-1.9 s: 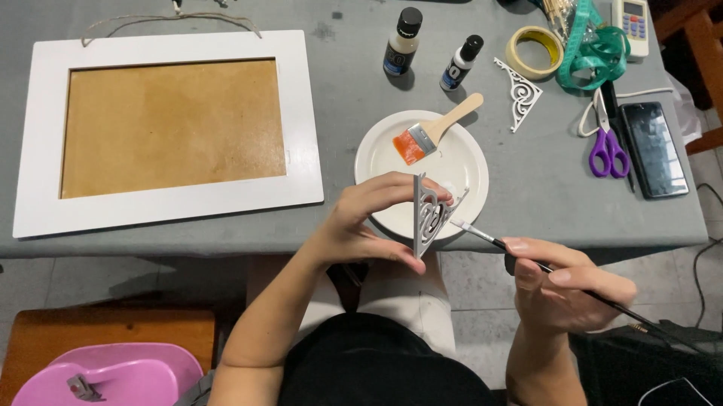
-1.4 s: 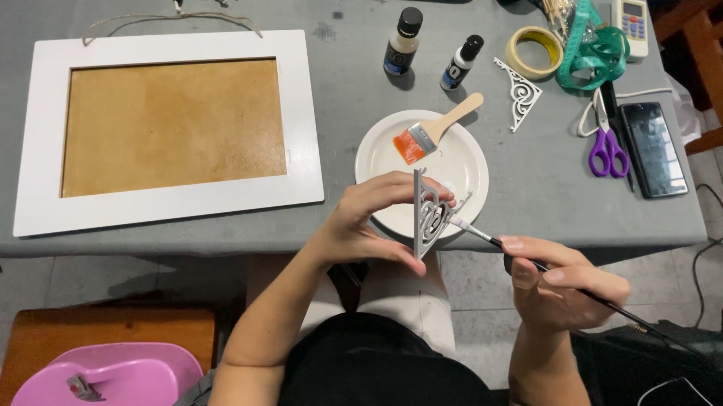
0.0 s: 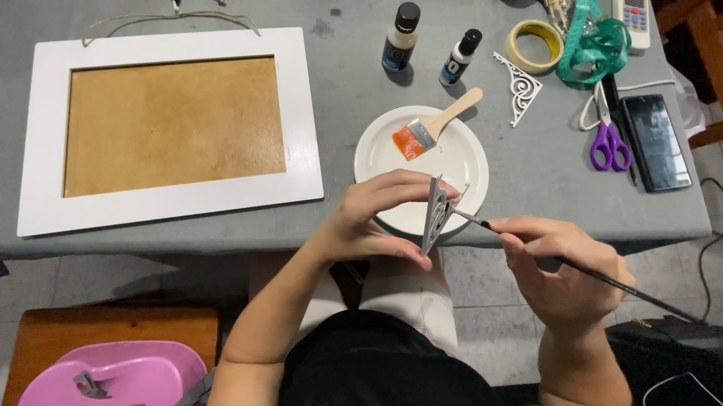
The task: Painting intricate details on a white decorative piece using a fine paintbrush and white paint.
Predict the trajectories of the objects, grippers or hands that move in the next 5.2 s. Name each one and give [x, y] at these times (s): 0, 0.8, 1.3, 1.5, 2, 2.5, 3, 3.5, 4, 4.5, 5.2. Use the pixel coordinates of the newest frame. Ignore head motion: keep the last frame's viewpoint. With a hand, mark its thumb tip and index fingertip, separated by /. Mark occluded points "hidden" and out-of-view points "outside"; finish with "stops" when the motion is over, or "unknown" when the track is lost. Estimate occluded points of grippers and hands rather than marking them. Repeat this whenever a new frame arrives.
white scrollwork corner piece: [438, 214] [438, 214] [432, 217] [436, 217] [445, 215] [444, 211] [438, 215] [423, 247] [424, 250] [404, 154] [415, 147]
thin black-handled paintbrush: [573, 264] [555, 304] [589, 300] [574, 302] [510, 315] [530, 313] [558, 305] [598, 308] [579, 313] [564, 272] [498, 245]
left hand: [429, 271]/[443, 196] [426, 276]/[441, 197] [422, 277]/[436, 201] [427, 280]/[438, 200] [436, 277]/[448, 197] [435, 274]/[446, 192] [429, 278]/[442, 197] [413, 293]/[435, 228] [416, 298]/[436, 231] [363, 169]/[403, 144] [356, 164]/[400, 157]
right hand: [506, 236]/[527, 256] [508, 279]/[529, 291] [526, 289]/[587, 298] [515, 287]/[567, 302] [492, 290]/[503, 306] [494, 285]/[521, 311] [507, 281]/[544, 304] [572, 309]/[582, 307] [538, 285]/[584, 308] [551, 272]/[593, 286] [476, 226]/[488, 243]

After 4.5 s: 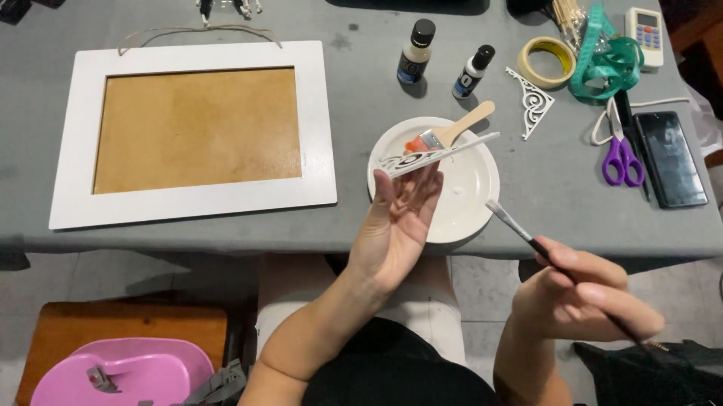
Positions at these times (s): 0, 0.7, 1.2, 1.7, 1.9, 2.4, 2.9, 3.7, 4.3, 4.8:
white scrollwork corner piece: [416, 160] [427, 154] [431, 158] [414, 223] [417, 249] [416, 259] [421, 265] [425, 271] [413, 252] [418, 257]
thin black-handled paintbrush: [571, 276] [506, 248] [506, 250] [614, 287] [616, 269] [593, 271] [586, 287] [602, 267] [611, 260] [603, 251]
left hand: [376, 173]/[415, 151] [370, 168]/[412, 163] [372, 170]/[418, 168] [420, 272]/[403, 201] [426, 289]/[408, 233] [432, 295]/[406, 243] [434, 302]/[411, 252] [437, 302]/[416, 256] [418, 294]/[402, 237] [424, 296]/[409, 241]
right hand: [558, 275]/[599, 291] [485, 229]/[496, 246] [489, 236]/[491, 245] [634, 302]/[604, 269] [605, 264]/[634, 267] [569, 255]/[607, 264] [552, 270]/[593, 285] [554, 246]/[606, 263] [590, 247]/[652, 272] [554, 242]/[605, 247]

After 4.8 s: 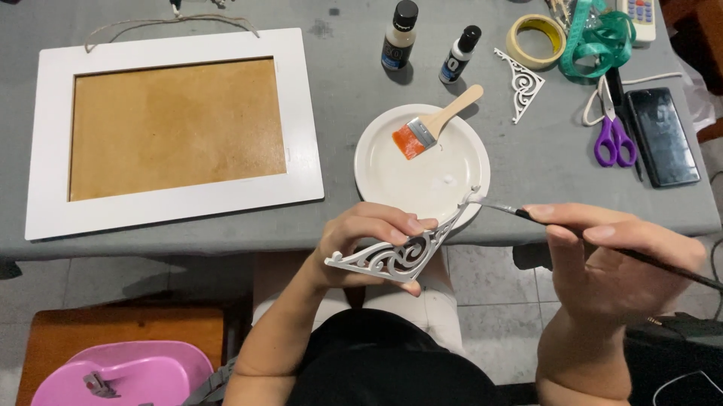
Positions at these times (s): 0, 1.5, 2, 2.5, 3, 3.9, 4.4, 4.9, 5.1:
white scrollwork corner piece: [407, 254] [400, 254] [401, 253] [407, 253] [412, 255] [434, 253] stops
thin black-handled paintbrush: [599, 242] [581, 286] [613, 244] [584, 283] [571, 296] [594, 279] [572, 294] [566, 294] [542, 309]
left hand: [415, 293]/[397, 239] [405, 298]/[389, 236] [406, 296]/[389, 236] [416, 293]/[396, 239] [421, 293]/[402, 240] [400, 250]/[471, 260] [404, 249]/[469, 257] [405, 250]/[465, 258] [403, 251]/[467, 262]
right hand: [547, 234]/[600, 238] [540, 280]/[579, 267] [575, 241]/[583, 240] [603, 306]/[597, 273] [519, 283]/[567, 291] [549, 264]/[600, 265] [518, 258]/[549, 265] [511, 256]/[534, 259] [495, 260]/[514, 265]

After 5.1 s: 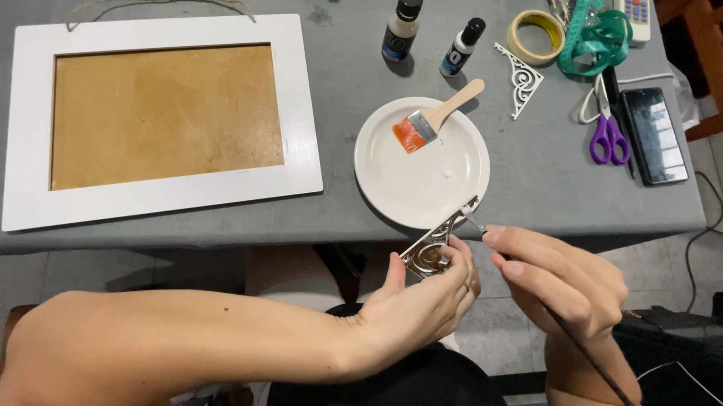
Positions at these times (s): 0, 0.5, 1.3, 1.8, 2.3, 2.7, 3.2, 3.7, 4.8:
white scrollwork corner piece: [432, 251] [435, 254] [477, 303] [400, 226] [396, 226] [398, 212] [412, 205] [409, 218] [380, 178]
thin black-handled paintbrush: [547, 307] [572, 291] [685, 261] [620, 267] [618, 242] [617, 238] [612, 229] [591, 202] [548, 193]
left hand: [401, 246]/[465, 259] [406, 251]/[462, 260] [461, 282]/[476, 273] [391, 278]/[394, 200] [389, 271]/[394, 201] [386, 264]/[401, 183] [409, 266]/[409, 178] [414, 259]/[409, 198] [337, 197]/[378, 171]
right hand: [499, 257]/[519, 263] [507, 257]/[526, 259] [703, 253]/[668, 240] [603, 253]/[644, 264] [595, 229]/[640, 239] [617, 231]/[662, 245] [603, 220]/[644, 232] [568, 188]/[595, 197] [521, 182]/[544, 190]

